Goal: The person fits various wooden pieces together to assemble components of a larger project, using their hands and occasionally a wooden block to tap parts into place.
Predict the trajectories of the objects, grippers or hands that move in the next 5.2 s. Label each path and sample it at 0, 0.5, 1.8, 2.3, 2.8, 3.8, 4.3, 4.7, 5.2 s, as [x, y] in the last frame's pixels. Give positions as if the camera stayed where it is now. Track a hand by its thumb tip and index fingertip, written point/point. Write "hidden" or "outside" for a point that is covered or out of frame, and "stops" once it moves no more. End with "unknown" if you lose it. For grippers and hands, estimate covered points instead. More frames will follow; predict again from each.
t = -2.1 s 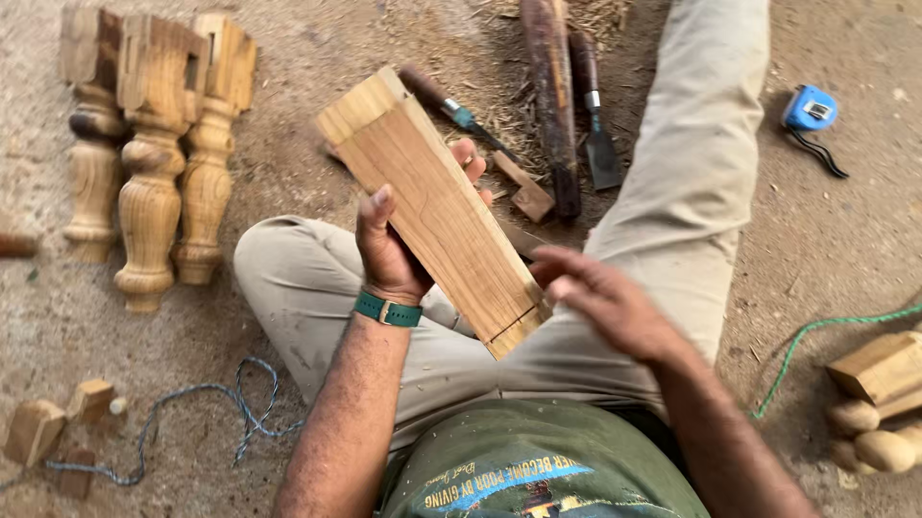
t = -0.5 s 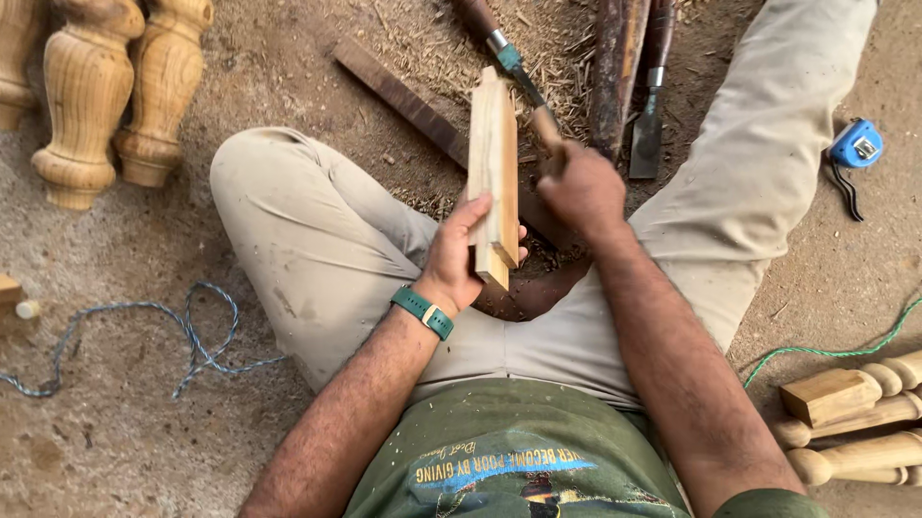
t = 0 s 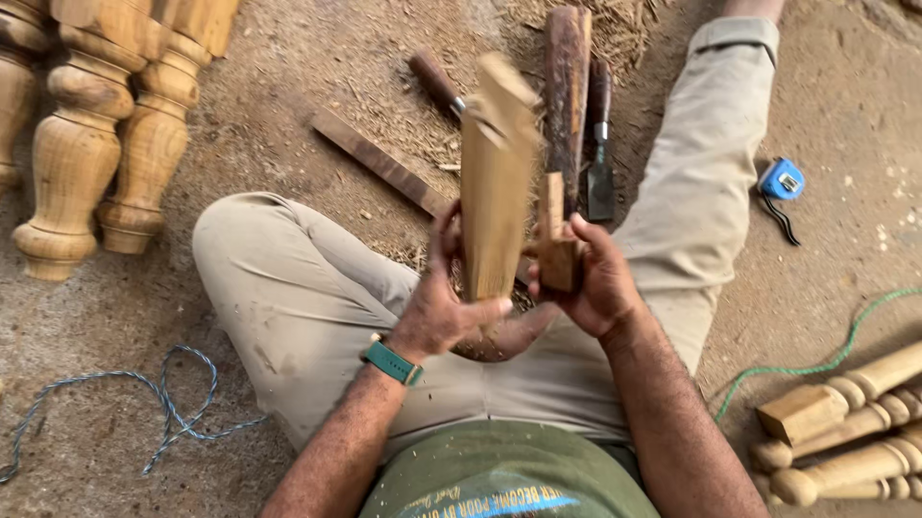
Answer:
light wooden rail with tenons: [496, 180] [499, 251] [507, 228] [532, 230] [532, 232] [524, 240] [529, 229] stops
small wooden marking gauge: [556, 242] [532, 236] [621, 229] [536, 279] [536, 283] [533, 231] [531, 248] [529, 281] [534, 255]
left hand: [503, 300]/[456, 200] [447, 246]/[455, 199] [475, 252]/[513, 271] [499, 255]/[530, 274] stops
right hand: [582, 227]/[542, 231] [520, 291]/[501, 246] [628, 242]/[612, 224] [554, 292]/[542, 265] [547, 300]/[542, 269] [542, 239]/[541, 225] [540, 259]/[542, 237] [544, 289]/[538, 268] [542, 266]/[541, 246]

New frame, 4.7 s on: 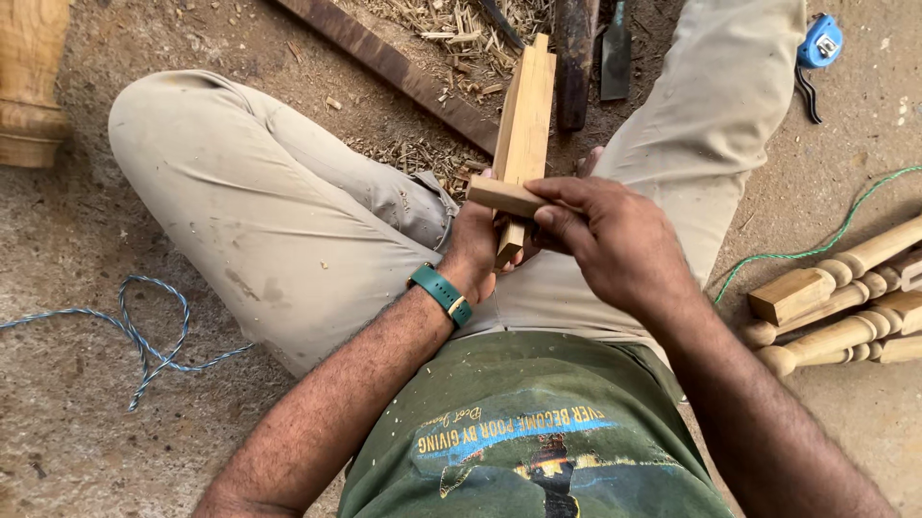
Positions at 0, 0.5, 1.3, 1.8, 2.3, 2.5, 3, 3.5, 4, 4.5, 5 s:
light wooden rail with tenons: [524, 144] [527, 141] [515, 152] [512, 157] [517, 158] [518, 163] [524, 167] [520, 172] [518, 173] [496, 181] [487, 185]
small wooden marking gauge: [524, 203] [532, 173] [546, 41] [546, 18] outside outside outside outside [568, 8] outside [680, 1]
left hand: [494, 178]/[527, 199] [490, 170]/[520, 198] [478, 177]/[512, 197] [477, 174]/[511, 202] [480, 176]/[519, 211] [481, 175]/[506, 209] [483, 184]/[518, 211] [481, 186]/[519, 214] [482, 183]/[520, 215] [456, 207]/[494, 221] [438, 221]/[484, 226]
right hand: [545, 212]/[538, 186] [543, 184]/[541, 159] [552, 53]/[544, 46] [549, 43]/[545, 28] [555, 23]/[553, 13] [555, 23]/[553, 13] [567, 9]/[561, 2] outside [570, 43]/[568, 32] outside [536, 129]/[515, 94]

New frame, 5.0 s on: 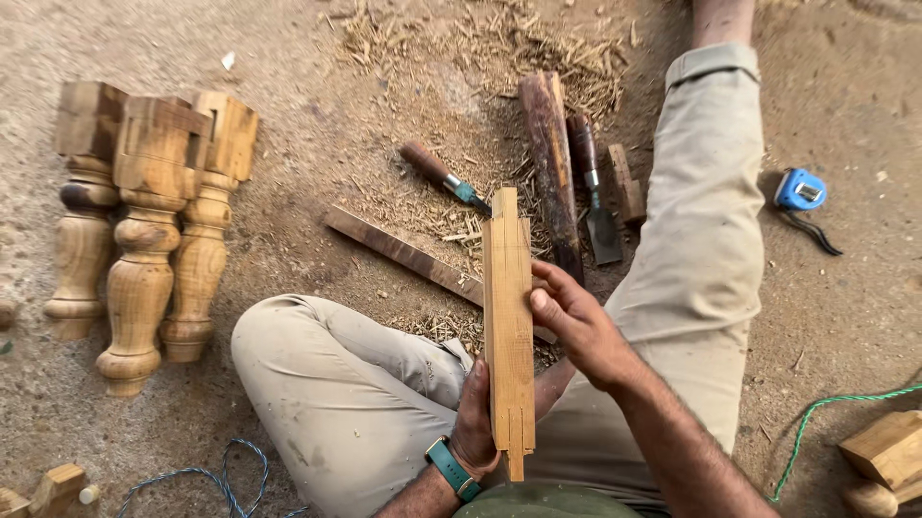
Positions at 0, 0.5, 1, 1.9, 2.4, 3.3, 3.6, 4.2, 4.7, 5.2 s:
light wooden rail with tenons: [510, 331] [483, 333] [469, 313] [501, 323] [530, 346] [546, 359] [545, 344] [554, 346] [520, 318] [476, 276]
small wooden marking gauge: [627, 187] [627, 187] [634, 176] [667, 265] [581, 242] [578, 219] [582, 236] [727, 247] [813, 254] [767, 299]
left hand: [476, 362]/[517, 360] [449, 310]/[509, 302] [413, 280]/[496, 269] [494, 269]/[510, 264] [528, 286]/[528, 260] [551, 286]/[563, 258] [551, 274]/[563, 255] [561, 281]/[565, 255] [519, 274]/[497, 217] [464, 245]/[434, 199]
right hand: [532, 294]/[520, 263] [497, 324]/[511, 272] [635, 183]/[655, 165] [664, 275]/[651, 242] [578, 287]/[582, 213] [601, 213]/[591, 189] [587, 204]/[577, 203] [598, 205]/[587, 207] [834, 248]/[814, 258] [800, 260]/[828, 245]

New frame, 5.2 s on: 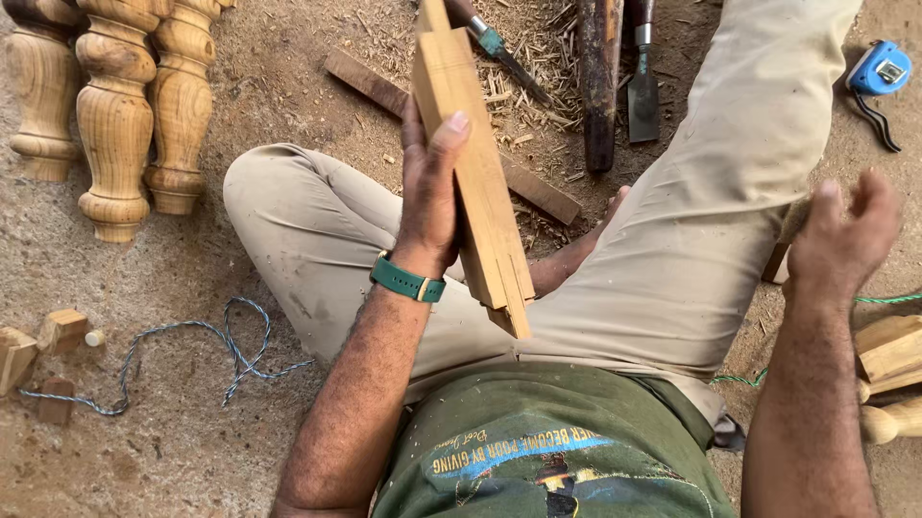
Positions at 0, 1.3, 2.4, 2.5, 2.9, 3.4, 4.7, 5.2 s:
light wooden rail with tenons: [473, 173] [426, 77] [443, 190] stops
wide-blade chisel with dark handle: [643, 46] [643, 46] [617, 39] [615, 24] [547, 112] [417, 9] hidden [399, 36]
left hand: [462, 129]/[427, 76] [426, 81]/[438, 40] outside [483, 2]/outside [575, 70]/[568, 57] [468, 8]/outside unknown
right hand: [835, 189]/[870, 173] [548, 179]/[579, 137] [628, 67]/[646, 56] [622, 47]/[627, 50] [569, 147]/[580, 138] [645, 122]/[690, 60] [688, 111]/[746, 63] [676, 95]/[725, 51]

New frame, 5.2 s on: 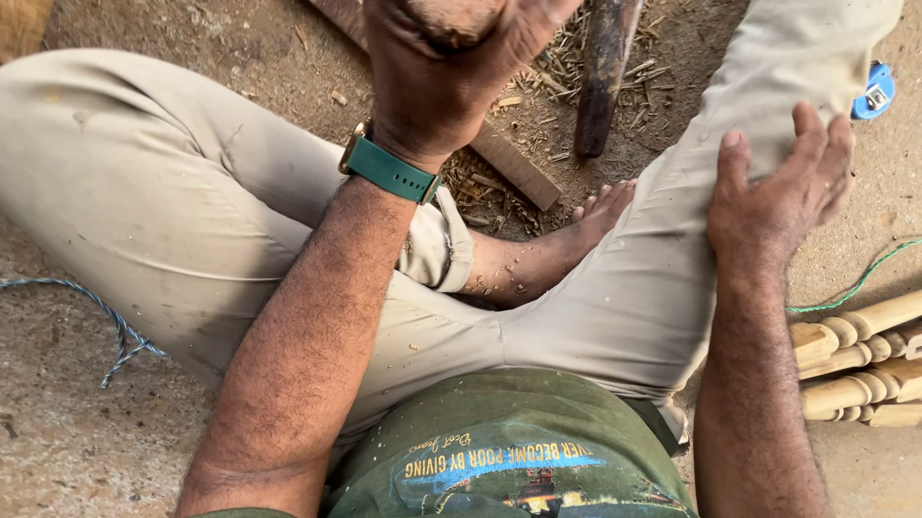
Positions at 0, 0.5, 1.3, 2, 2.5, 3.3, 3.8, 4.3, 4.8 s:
wide-blade chisel with dark handle: [449, 22] hidden hidden [532, 140] [522, 114] [487, 106] [440, 105] [433, 53] [441, 60]
left hand: [542, 21]/[531, 5] [523, 16]/outside [518, 102]/[506, 51] [630, 112]/[616, 98] [614, 97]/[620, 127] [554, 63]/[565, 87] [579, 114]/[576, 97] [593, 124]/[586, 100] [600, 139]/[589, 109]
right hand: [731, 146]/[806, 109] outside outside/[412, 25] [404, 53]/[428, 63] [412, 19]/[438, 45] [399, 29]/[441, 62] [392, 35]/[441, 72] [405, 74]/[448, 111] [394, 56]/[456, 89]

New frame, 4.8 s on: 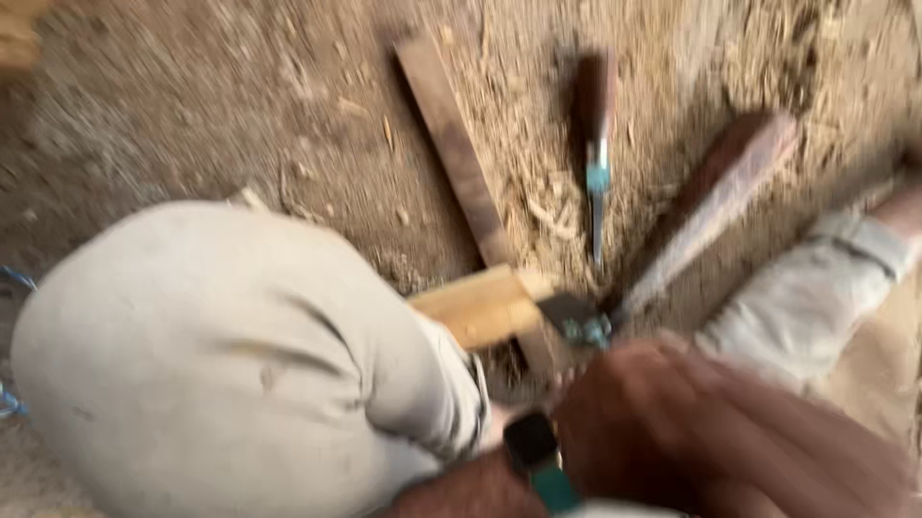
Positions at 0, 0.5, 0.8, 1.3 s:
wide-blade chisel with dark handle: [627, 360] [623, 401] [624, 357] [682, 373]
left hand: [709, 493]/[707, 454] [696, 485]/[698, 448] [701, 475]/[708, 440] [752, 489]/[728, 372]
right hand: [690, 472]/[653, 432] [673, 392]/[623, 377] [789, 429]/[711, 413] [636, 414]/[648, 412]

